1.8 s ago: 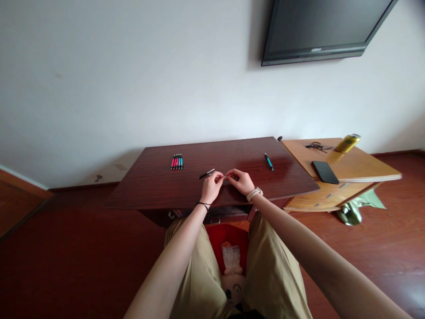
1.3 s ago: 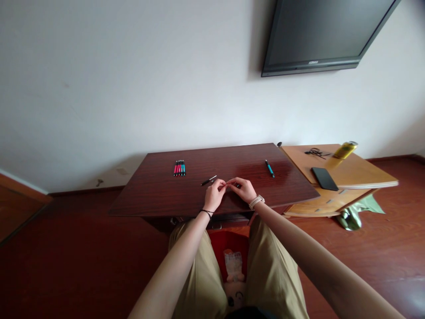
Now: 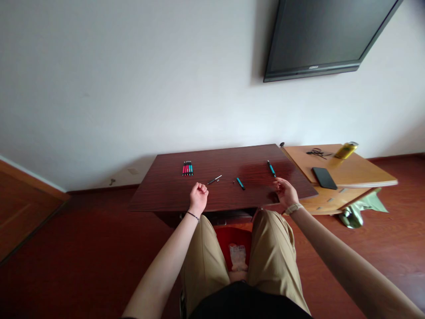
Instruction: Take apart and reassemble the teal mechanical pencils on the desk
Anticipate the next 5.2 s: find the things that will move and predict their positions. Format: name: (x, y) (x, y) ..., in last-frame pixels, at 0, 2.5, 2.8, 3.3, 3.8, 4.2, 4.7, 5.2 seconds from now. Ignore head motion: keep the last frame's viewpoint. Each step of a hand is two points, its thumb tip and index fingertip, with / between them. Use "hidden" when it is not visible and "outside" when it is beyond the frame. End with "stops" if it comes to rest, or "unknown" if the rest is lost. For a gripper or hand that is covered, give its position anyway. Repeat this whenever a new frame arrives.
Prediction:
left hand: (200, 180)/(204, 179) (125, 231)/(123, 258) (179, 205)/(175, 223) (226, 196)/(222, 191) (226, 199)/(221, 196) (221, 196)/(221, 199) (221, 197)/(222, 200) (225, 198)/(221, 198)
right hand: (278, 180)/(278, 179) (424, 216)/outside (319, 194)/(327, 203) (258, 185)/(256, 187) (253, 184)/(252, 188) stops

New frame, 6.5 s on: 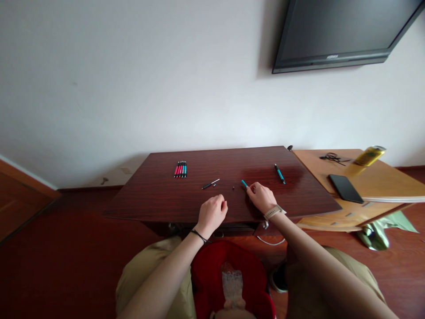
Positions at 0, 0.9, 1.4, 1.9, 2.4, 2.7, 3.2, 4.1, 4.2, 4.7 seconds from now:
teal mechanical pencil barrel: (246, 185) (225, 189) (232, 195) (229, 193) (211, 187) (203, 184) (203, 181) (223, 187) stops
black pencil mechanism with white tube: (211, 183) (211, 183) (211, 183) (211, 183) (211, 183) (211, 183) (210, 180) (236, 185) stops
left hand: (224, 202)/(224, 207) (226, 193)/(226, 196) (230, 200)/(230, 197) (228, 198)/(230, 196) unknown
right hand: (248, 187)/(251, 192) (238, 191)/(232, 194) (239, 193)/(234, 189) (233, 190)/(231, 188) (239, 191)/(235, 189) (239, 193)/(236, 192) (238, 194)/(236, 194) (236, 187)/(233, 182) (235, 183)/(231, 182) (236, 185)/(230, 184)

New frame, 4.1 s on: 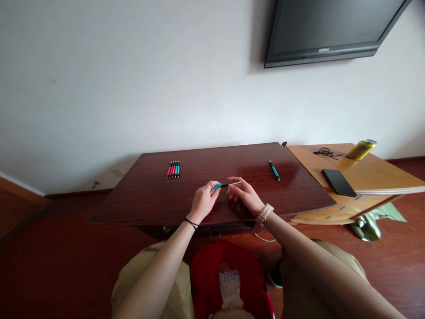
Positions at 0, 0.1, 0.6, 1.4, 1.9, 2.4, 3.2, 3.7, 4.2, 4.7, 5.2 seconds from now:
teal mechanical pencil barrel: (216, 187) (217, 187) (215, 186) (223, 194) (224, 194) (223, 194) (224, 198) (227, 198) (224, 190) stops
black pencil mechanism with white tube: (230, 184) (229, 184) (229, 183) (234, 179) (238, 181) (232, 187) hidden hidden hidden hidden hidden
left hand: (219, 188)/(219, 186) (219, 188)/(220, 186) (218, 188)/(219, 186) (223, 196)/(224, 199) (224, 196)/(223, 201) (223, 197)/(223, 200) (227, 200)/(226, 203) (227, 200)/(225, 205) (220, 191)/(221, 193) (219, 190)/(219, 195) (219, 190)/(219, 196)
right hand: (230, 186)/(228, 181) (229, 182)/(225, 181) (230, 184)/(224, 183) (233, 179)/(239, 180) (237, 181)/(241, 177) (229, 191)/(231, 188) (229, 194)/(232, 194) (231, 194)/(234, 199) (235, 189)/(235, 188) (234, 192)/(233, 190) (234, 189)/(234, 194)

